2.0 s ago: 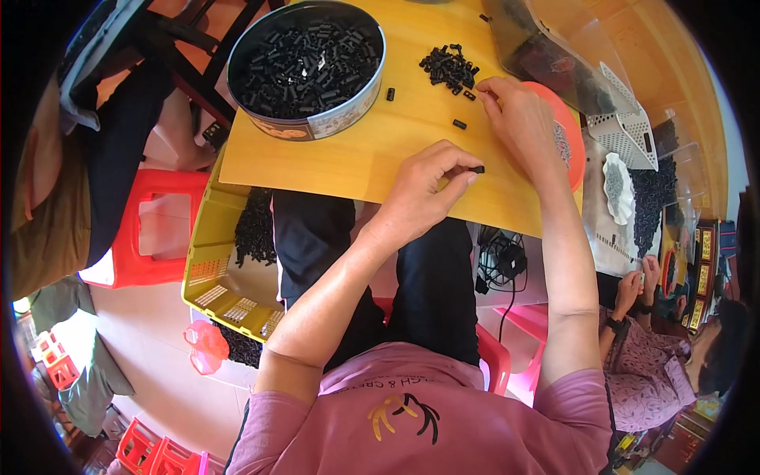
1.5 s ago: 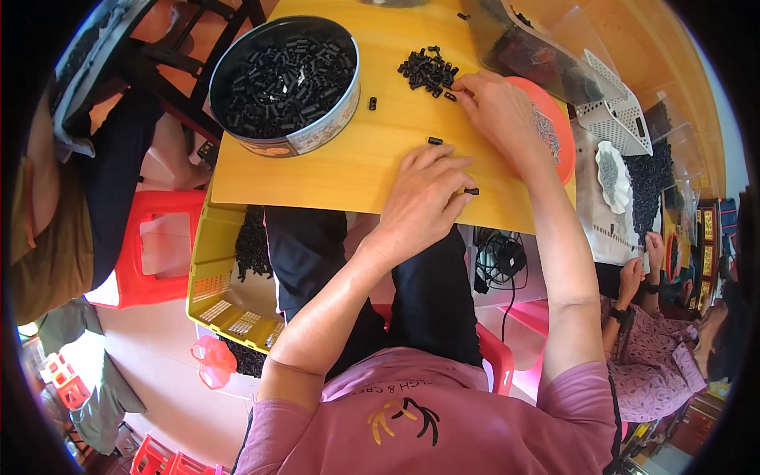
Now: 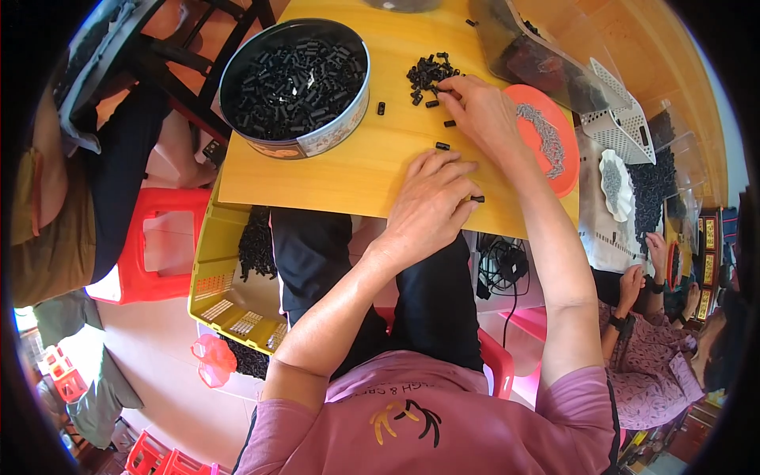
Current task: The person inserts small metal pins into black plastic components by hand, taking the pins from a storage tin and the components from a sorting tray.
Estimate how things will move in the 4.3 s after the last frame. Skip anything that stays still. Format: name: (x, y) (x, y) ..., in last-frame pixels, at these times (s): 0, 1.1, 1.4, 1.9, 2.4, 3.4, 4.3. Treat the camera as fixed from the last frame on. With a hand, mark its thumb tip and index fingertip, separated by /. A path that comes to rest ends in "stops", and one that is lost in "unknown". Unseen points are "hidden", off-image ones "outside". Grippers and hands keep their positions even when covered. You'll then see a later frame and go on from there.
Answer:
black plastic component: (477, 198) (484, 202) (491, 189) (463, 154) (460, 156) (457, 161) (475, 176)
black plastic component: hidden (477, 90) (503, 112) (484, 145) (469, 154) (464, 160) (485, 179)
black plastic component: (450, 123) (450, 123) (463, 145) hidden hidden hidden hidden
left hand: (471, 203)/(472, 194) (478, 205)/(480, 196) (487, 192)/(489, 182) (461, 163)/(461, 153) (458, 165)/(459, 152) (456, 168)/(455, 158) (475, 186)/(480, 169)
right hand: (447, 95)/(446, 87) (485, 103)/(483, 91) (505, 121)/(504, 110) (492, 152)/(484, 140) (480, 159)/(473, 152) (473, 166)/(466, 156) (498, 166)/(469, 167)

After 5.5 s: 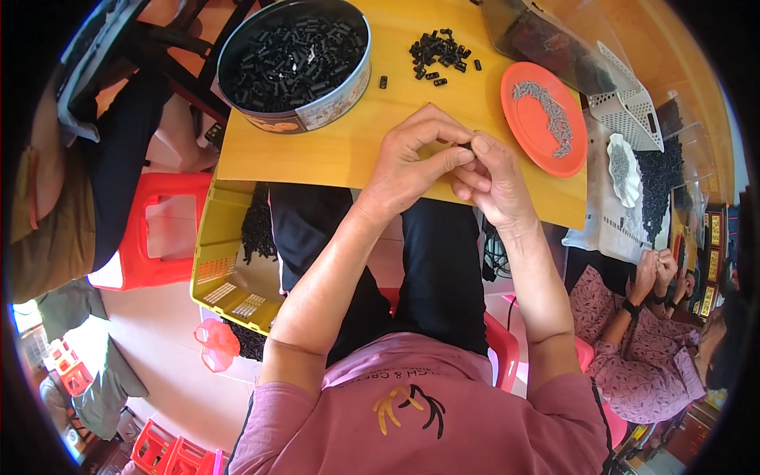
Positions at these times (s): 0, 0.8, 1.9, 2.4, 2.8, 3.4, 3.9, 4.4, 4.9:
black plastic component: hidden (430, 107) (469, 138) stops
left hand: (466, 156)/(470, 142) (250, 217)/(244, 202) (461, 144)/(463, 132) stops
right hand: (484, 133)/(471, 154) (437, 113)/(440, 103) (562, 134)/(563, 127) (577, 128)/(579, 125) (579, 134)/(576, 130) (572, 140)/(577, 137) (546, 141)/(547, 137) (530, 131)/(535, 129) (501, 127)/(495, 116)

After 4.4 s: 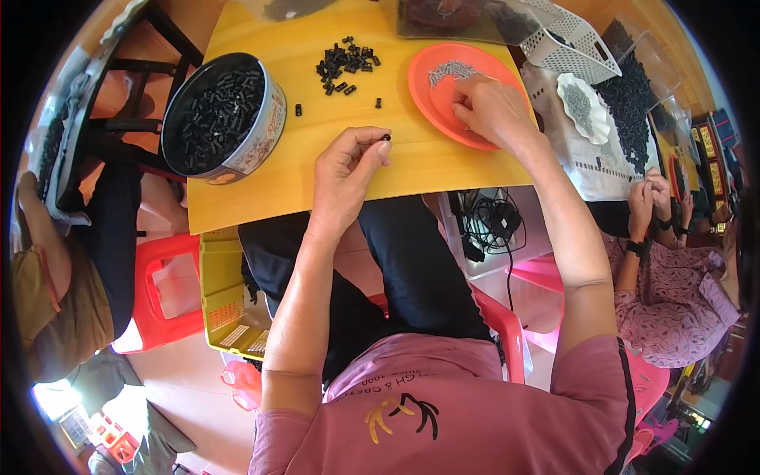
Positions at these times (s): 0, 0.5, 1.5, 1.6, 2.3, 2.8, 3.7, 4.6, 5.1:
black plastic component: (378, 103) (378, 103) (378, 103) (378, 103) (367, 107) (362, 139) stops
right hand: (461, 103)/(467, 98) (415, 111)/(409, 102) (440, 122)/(420, 97) (437, 120)/(416, 96) (404, 111)/(398, 101) (396, 120)/(390, 113) (399, 127)/(396, 121) (393, 130)/(391, 125) (414, 116)/(406, 130)

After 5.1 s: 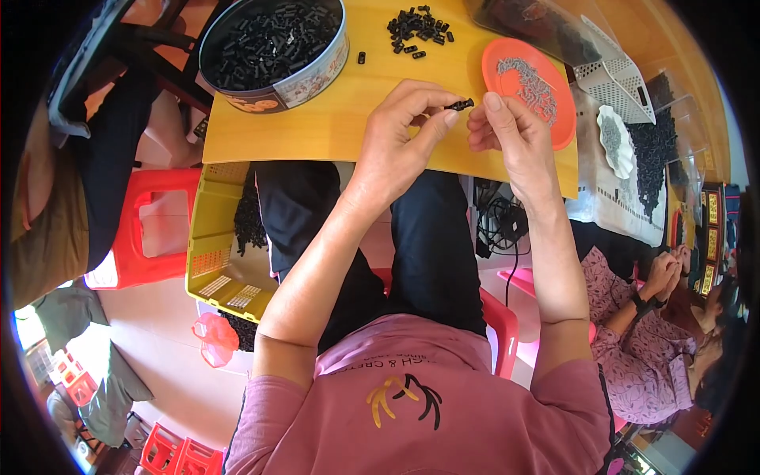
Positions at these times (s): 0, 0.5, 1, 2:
black plastic component: (454, 107) (485, 151) (402, 167) hidden
black plastic component: (467, 103) (495, 151) (410, 166) hidden
left hand: (451, 116)/(455, 103) (478, 159)/(489, 143) (395, 175)/(401, 157) (380, 130)/(382, 102)
right hand: (490, 99)/(471, 110) (514, 133)/(475, 150) (426, 149)/(410, 169) (436, 93)/(419, 102)

